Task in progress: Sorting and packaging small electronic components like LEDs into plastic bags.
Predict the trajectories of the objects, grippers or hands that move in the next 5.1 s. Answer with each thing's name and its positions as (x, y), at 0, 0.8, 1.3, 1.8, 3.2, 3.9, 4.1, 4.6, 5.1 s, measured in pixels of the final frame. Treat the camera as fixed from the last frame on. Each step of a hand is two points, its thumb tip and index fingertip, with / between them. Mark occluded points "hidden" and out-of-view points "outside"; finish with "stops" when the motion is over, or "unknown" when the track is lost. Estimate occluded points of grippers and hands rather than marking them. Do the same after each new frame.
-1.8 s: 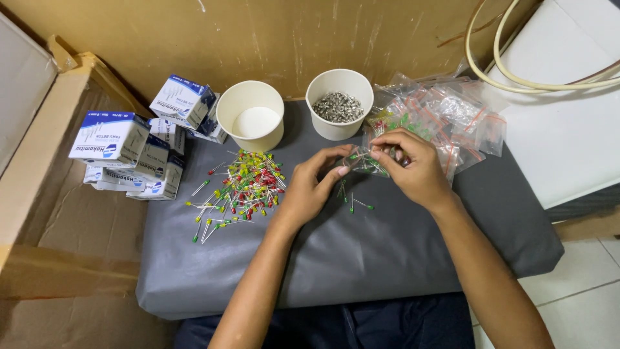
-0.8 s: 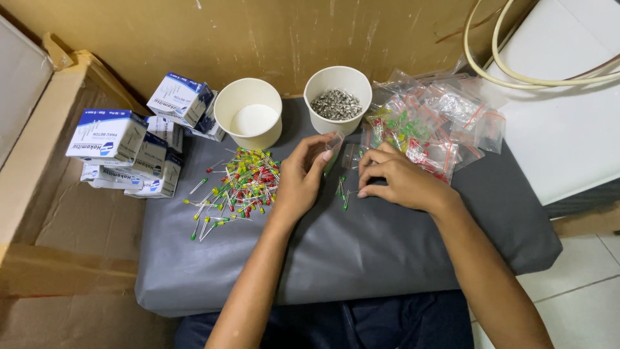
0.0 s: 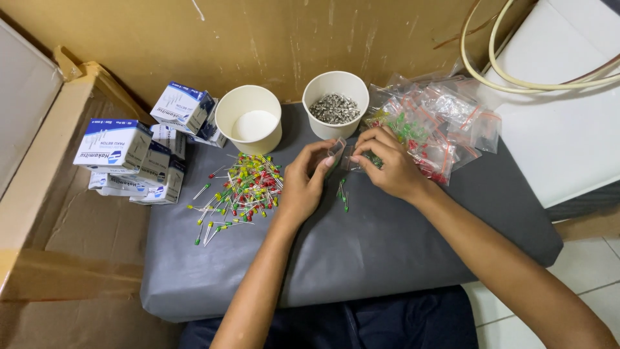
green LED: (340, 186) (340, 186) (340, 186) (339, 188) (357, 153) hidden hidden hidden hidden
green LED: (343, 196) (343, 196) (343, 196) (343, 196) (343, 196) (343, 196) (343, 196) (341, 188) (345, 174)
left hand: (332, 158)/(334, 144) (343, 164)/(345, 149) (327, 153)/(333, 141) (320, 151)/(323, 140) (346, 168)/(346, 150) (334, 159)/(338, 143) (327, 155)/(331, 141) stops
right hand: (353, 156)/(356, 154) (359, 148)/(361, 148) (352, 162)/(352, 145) (347, 182)/(348, 180) (362, 149)/(359, 145) (356, 163)/(354, 151) (351, 185)/(347, 182) (349, 180)/(354, 183) (355, 167)/(353, 170)

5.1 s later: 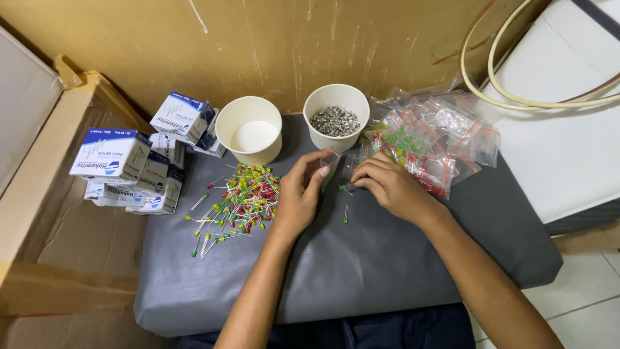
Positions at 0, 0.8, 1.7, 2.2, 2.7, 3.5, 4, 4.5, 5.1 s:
small clear zip bag: (330, 168) (341, 171) (330, 164) (334, 166) (338, 166) (348, 173) (326, 165) (338, 167) (347, 176)
green LED: (346, 187) (347, 191) (344, 189) (345, 195) (359, 166) (352, 169) hidden hidden hidden
green LED: (346, 215) (346, 215) (346, 215) (346, 215) (346, 215) (346, 215) (347, 217) (358, 172) hidden
left hand: (326, 167)/(329, 153) (345, 181)/(342, 162) (327, 169)/(329, 156) (334, 171)/(335, 157) (336, 174)/(338, 158) (343, 181)/(346, 168) (321, 164)/(325, 148) (332, 171)/(338, 155) (340, 176)/(349, 161)
right hand: (355, 179)/(353, 183) (368, 161)/(371, 156) (351, 193)/(349, 190) (354, 192)/(356, 194) (370, 164)/(367, 164) (362, 168)/(362, 160) (348, 213)/(347, 211) (365, 171)/(364, 170) (362, 169)/(362, 158)

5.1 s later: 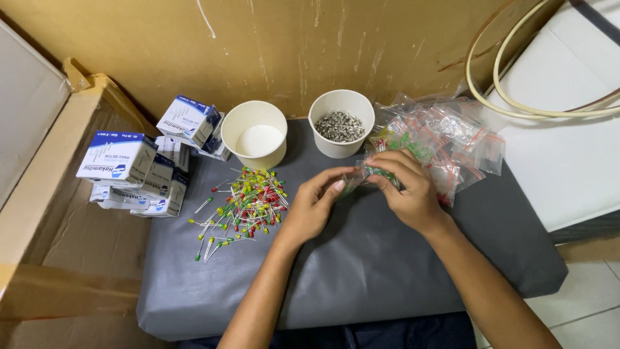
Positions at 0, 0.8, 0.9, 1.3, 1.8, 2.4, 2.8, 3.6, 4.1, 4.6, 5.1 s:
small clear zip bag: (352, 180) (356, 182) (355, 185) (357, 187) (351, 191) (356, 191) (359, 185) (367, 169) (411, 184) (443, 154) (415, 150)
left hand: (344, 180)/(353, 166) (351, 183)/(357, 185) (352, 184)/(356, 184) (352, 187)/(358, 189) (347, 184)/(346, 165) (353, 185)/(342, 155) (349, 179)/(350, 179) (365, 187)/(354, 161) (419, 201)/(408, 186) (447, 163)/(437, 164) (421, 164)/(422, 143)
right hand: (367, 174)/(367, 163) (362, 180)/(366, 158) (362, 181)/(365, 158) (361, 184)/(361, 163) (358, 186)/(357, 166) (361, 180)/(368, 163) (360, 180)/(366, 163) (378, 156)/(378, 151) (428, 199)/(432, 174) (458, 165)/(460, 157) (433, 164)/(429, 154)

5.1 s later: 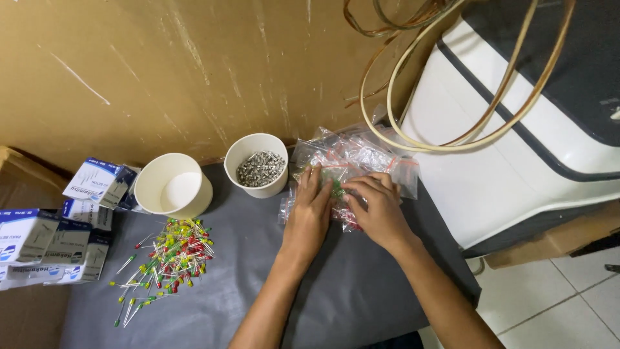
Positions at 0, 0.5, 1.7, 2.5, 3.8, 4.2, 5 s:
small clear zip bag: (332, 183) (334, 182) (304, 203) stops
red LED: hidden hidden hidden hidden (182, 229) (253, 234) (268, 244)
left hand: (334, 199)/(331, 179) (333, 195)/(333, 180) (179, 269)/(174, 255) (175, 263)/(174, 249) (167, 248)/(166, 244) (231, 252)/(233, 249) (249, 250)/(245, 246)
right hand: (346, 197)/(341, 188) (352, 190)/(346, 177) (196, 263)/(186, 251) (194, 240)/(191, 241) (195, 230)/(186, 227) (264, 236)/(256, 231) (279, 249)/(271, 241)

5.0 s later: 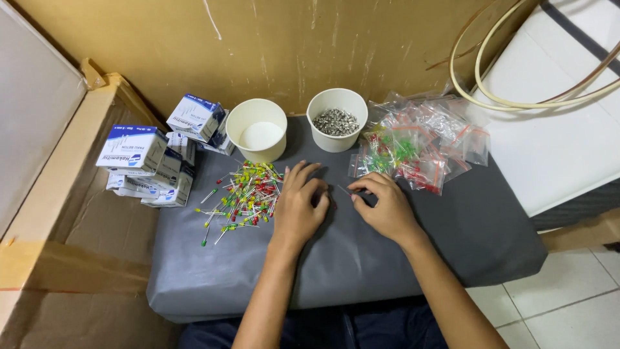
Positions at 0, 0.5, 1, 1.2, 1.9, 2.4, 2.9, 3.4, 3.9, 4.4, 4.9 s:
left hand: (327, 194)/(325, 190) (338, 197)/(331, 196) (334, 198)/(332, 195) (336, 197)/(334, 194) (337, 196)/(341, 189) (335, 195)/(337, 186) (309, 184)/(313, 176) (257, 190)/(257, 186) (256, 192)/(258, 182) (254, 189)/(255, 185) (248, 182)/(250, 179)
right hand: (355, 197)/(349, 188) (351, 197)/(349, 190) (358, 191)/(359, 189) (354, 194)/(357, 190) (354, 195)/(351, 188) (354, 192)/(353, 186) (347, 179)/(342, 171) (269, 187)/(264, 181) (271, 183)/(268, 182) (277, 178)/(273, 176) (277, 176)/(274, 174)

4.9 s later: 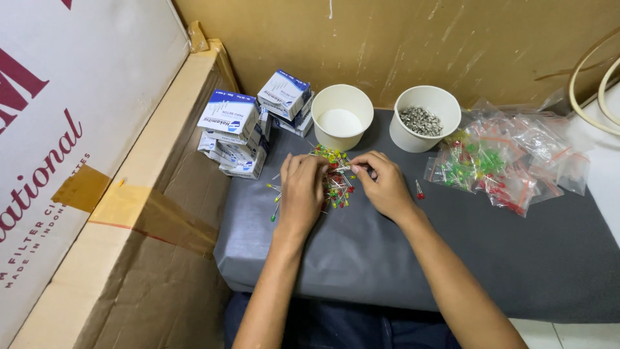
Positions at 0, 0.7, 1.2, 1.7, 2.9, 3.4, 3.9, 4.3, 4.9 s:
pair of red LEDs: (344, 169) (344, 169) (363, 153) (438, 192) (425, 193) stops
left hand: (327, 168)/(329, 166) (336, 172)/(337, 165) (344, 167)/(348, 164) (419, 188)/(427, 186) (413, 199)/(419, 187) (410, 194)/(418, 187) (389, 188)/(396, 180) (339, 192)/(339, 188) (334, 186)/(335, 184)
right hand: (353, 167)/(351, 164) (354, 167)/(351, 164) (374, 155)/(372, 151) (442, 195)/(440, 188) (435, 197)/(433, 189) (436, 196)/(434, 187) (424, 188)/(419, 177) (356, 194)/(350, 188) (351, 191)/(349, 187)

